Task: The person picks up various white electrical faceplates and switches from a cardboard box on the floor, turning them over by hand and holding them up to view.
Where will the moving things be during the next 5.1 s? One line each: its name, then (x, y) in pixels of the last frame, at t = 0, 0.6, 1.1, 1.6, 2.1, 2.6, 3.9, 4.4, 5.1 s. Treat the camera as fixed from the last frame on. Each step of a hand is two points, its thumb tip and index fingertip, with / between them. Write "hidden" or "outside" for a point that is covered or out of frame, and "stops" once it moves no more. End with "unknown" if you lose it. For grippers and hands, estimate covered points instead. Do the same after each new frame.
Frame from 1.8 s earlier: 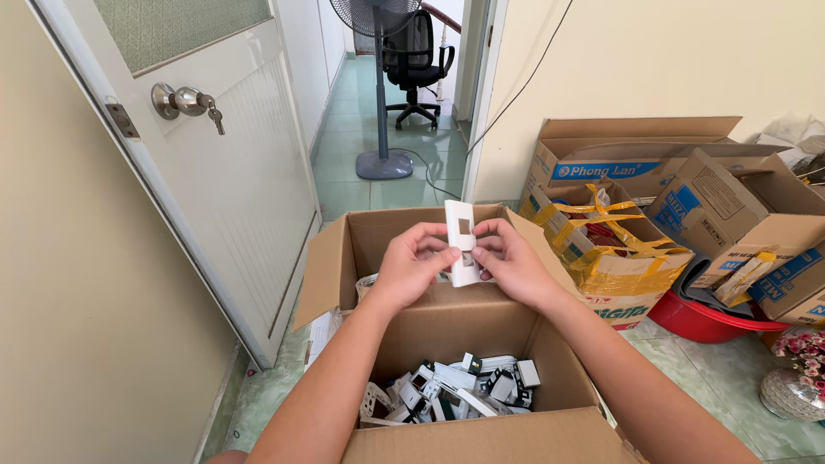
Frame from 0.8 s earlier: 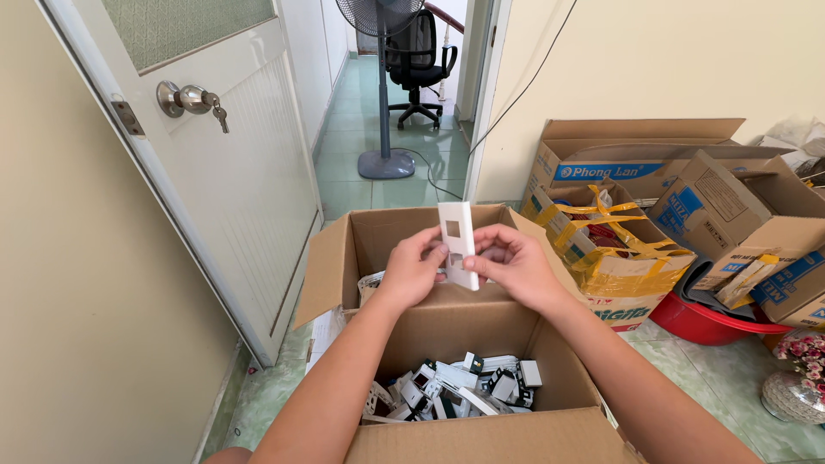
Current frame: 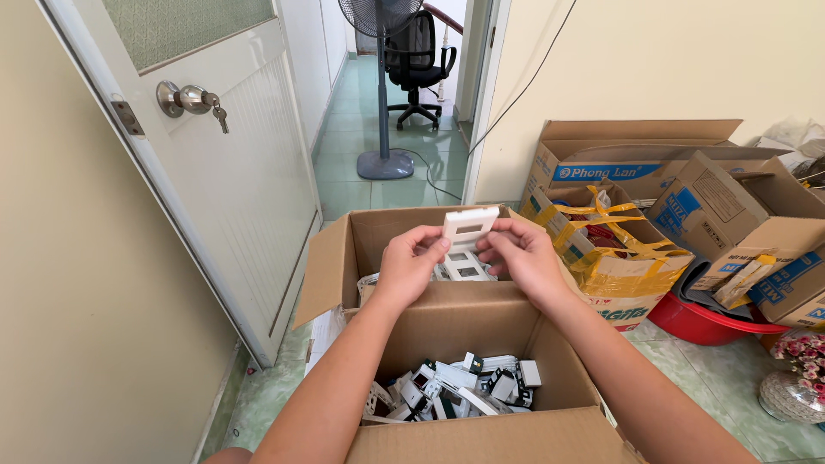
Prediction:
left hand: (446, 243)/(448, 232) (442, 252)/(443, 228) (446, 251)/(448, 235) (443, 229)/(442, 226) (438, 233)/(442, 227) (465, 252)/(464, 224) (445, 243)/(445, 232) (437, 234)/(446, 228) (445, 243)/(438, 220)
right hand: (488, 234)/(479, 228) (472, 249)/(476, 229) (474, 249)/(479, 236) (482, 247)/(475, 225) (490, 234)/(479, 229) (475, 254)/(475, 233) (475, 245)/(478, 234) (493, 230)/(481, 226) (479, 247)/(481, 223)

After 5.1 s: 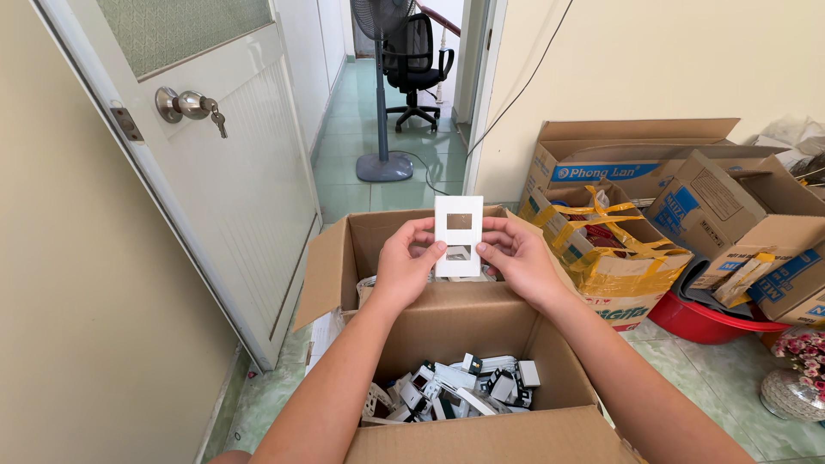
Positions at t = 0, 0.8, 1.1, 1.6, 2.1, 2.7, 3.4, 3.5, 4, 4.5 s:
white two-hole faceplate: (458, 236) (460, 237) (458, 236) (463, 243) (463, 242) (456, 242) (454, 239) (455, 240) (436, 256) hidden
left hand: (443, 244)/(435, 222) (444, 249)/(441, 230) (443, 242)/(440, 230) (439, 232)/(443, 233) (458, 252)/(448, 226) (443, 245)/(438, 229) (437, 242)/(439, 230) (439, 243)/(438, 234) (415, 225)/(405, 221) (430, 239)/(417, 228)
right hand: (477, 248)/(478, 224) (477, 247)/(479, 226) (483, 244)/(475, 228) (488, 232)/(472, 235) (478, 251)/(475, 233) (474, 253)/(472, 234) (468, 251)/(478, 221) (470, 245)/(469, 235) (454, 259)/(449, 249) (460, 385)/(427, 386)

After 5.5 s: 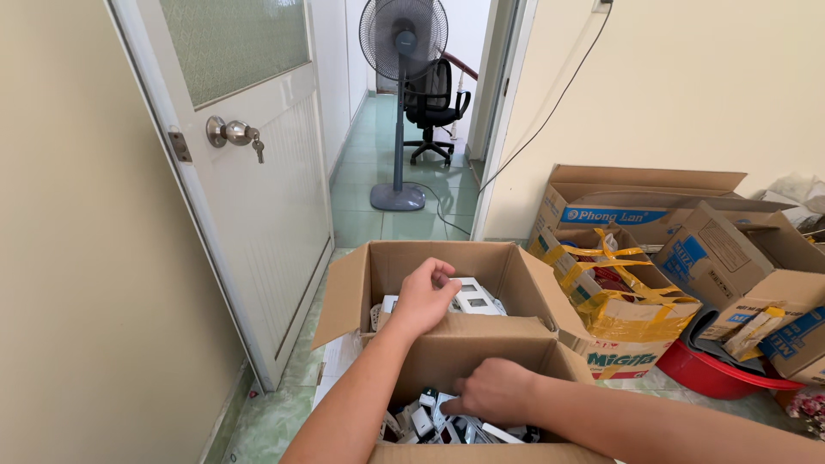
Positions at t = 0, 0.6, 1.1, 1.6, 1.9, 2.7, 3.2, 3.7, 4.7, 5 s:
white two-hole faceplate: hidden (442, 381) (480, 263) (467, 266) (471, 267) (473, 266) (471, 265) (472, 271) (472, 269) (470, 284)
left hand: (456, 282)/(454, 278) (459, 283)/(457, 281) (449, 248)/(459, 290) (458, 272)/(458, 270) (459, 277)/(458, 267) (459, 276)/(449, 254) (441, 254)/(454, 265) (455, 272)/(451, 256) (454, 272)/(452, 258) (462, 282)/(470, 267)
right hand: (471, 402)/(447, 407) (477, 385)/(461, 376) (498, 264)/(490, 255) (478, 273)/(478, 262) (484, 272)/(486, 258) (500, 275)/(494, 258) (491, 272)/(485, 265) (484, 280)/(489, 264) (483, 278)/(482, 265) (463, 308)/(469, 281)

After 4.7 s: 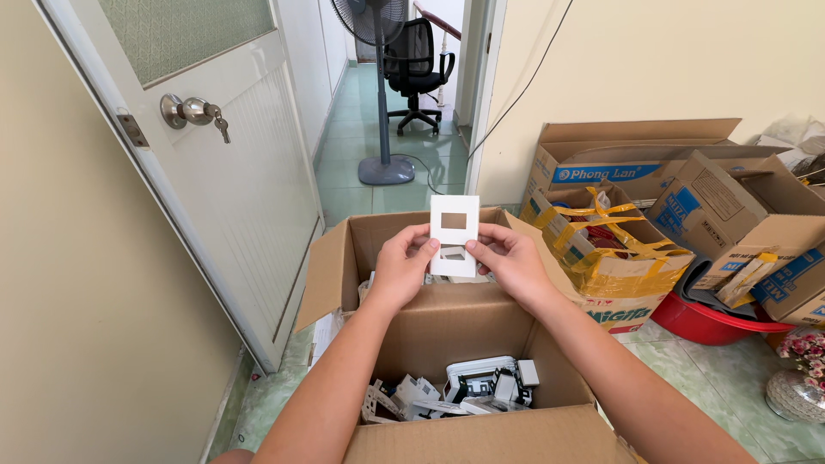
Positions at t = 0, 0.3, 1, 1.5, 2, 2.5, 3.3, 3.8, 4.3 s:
white two-hole faceplate: (454, 236) (453, 251) (457, 240) (455, 236) (461, 249) (453, 238) (455, 242) (469, 246) (453, 240)
left hand: (435, 240)/(434, 226) (444, 250)/(452, 234) (428, 237)/(440, 227) (440, 252)/(439, 231) (440, 258)/(444, 245) (437, 238)/(438, 234) (444, 247)/(434, 233) (469, 260)/(466, 246) (434, 247)/(437, 239)
right hand: (465, 244)/(465, 231) (445, 276)/(451, 248) (486, 230)/(470, 230) (464, 250)/(469, 234) (465, 252)/(468, 238) (474, 239)/(469, 234) (469, 250)/(468, 238) (472, 255)/(470, 242) (463, 248)/(469, 230)

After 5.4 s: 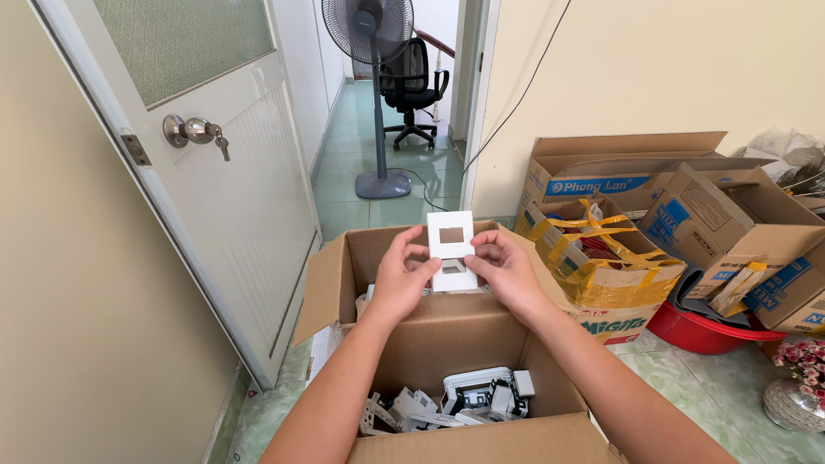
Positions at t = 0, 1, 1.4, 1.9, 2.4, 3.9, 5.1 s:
left hand: (438, 262)/(421, 232) (437, 260)/(439, 247) (423, 237)/(437, 251) (448, 260)/(436, 237) (457, 265)/(451, 248) (437, 259)/(434, 235) (430, 241)/(439, 243)
right hand: (466, 257)/(470, 244) (470, 255)/(467, 240) (479, 238)/(464, 250) (469, 259)/(466, 246) (469, 258)/(461, 246) (467, 256)/(469, 243) (479, 241)/(466, 245)

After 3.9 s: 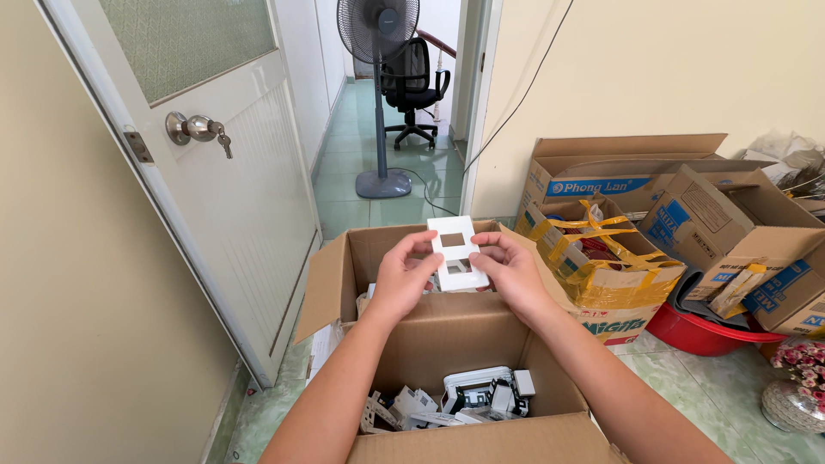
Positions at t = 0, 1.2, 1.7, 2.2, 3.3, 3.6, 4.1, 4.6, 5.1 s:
white two-hole faceplate: (456, 253) (458, 254) (455, 254) (465, 256) (448, 273) (427, 275) hidden hidden hidden
white open mounting frame: (478, 383) (478, 383) (478, 383) (478, 383) (478, 383) (478, 383) (475, 381) (472, 380) (466, 247)
left hand: (439, 258)/(436, 234) (433, 240)/(441, 242) (439, 257)/(428, 237) (466, 268)/(457, 244) (396, 234)/(388, 240) (408, 237)/(395, 238) (420, 252)/(413, 245) (423, 255)/(420, 250) (450, 255)/(455, 259)
right hand: (470, 256)/(471, 242) (481, 240)/(468, 245) (469, 260)/(472, 251) (470, 264)/(469, 252) (466, 256)/(457, 259) (457, 272)/(447, 260) (464, 393)/(427, 390) (492, 363)/(478, 361) (462, 223)/(463, 227)

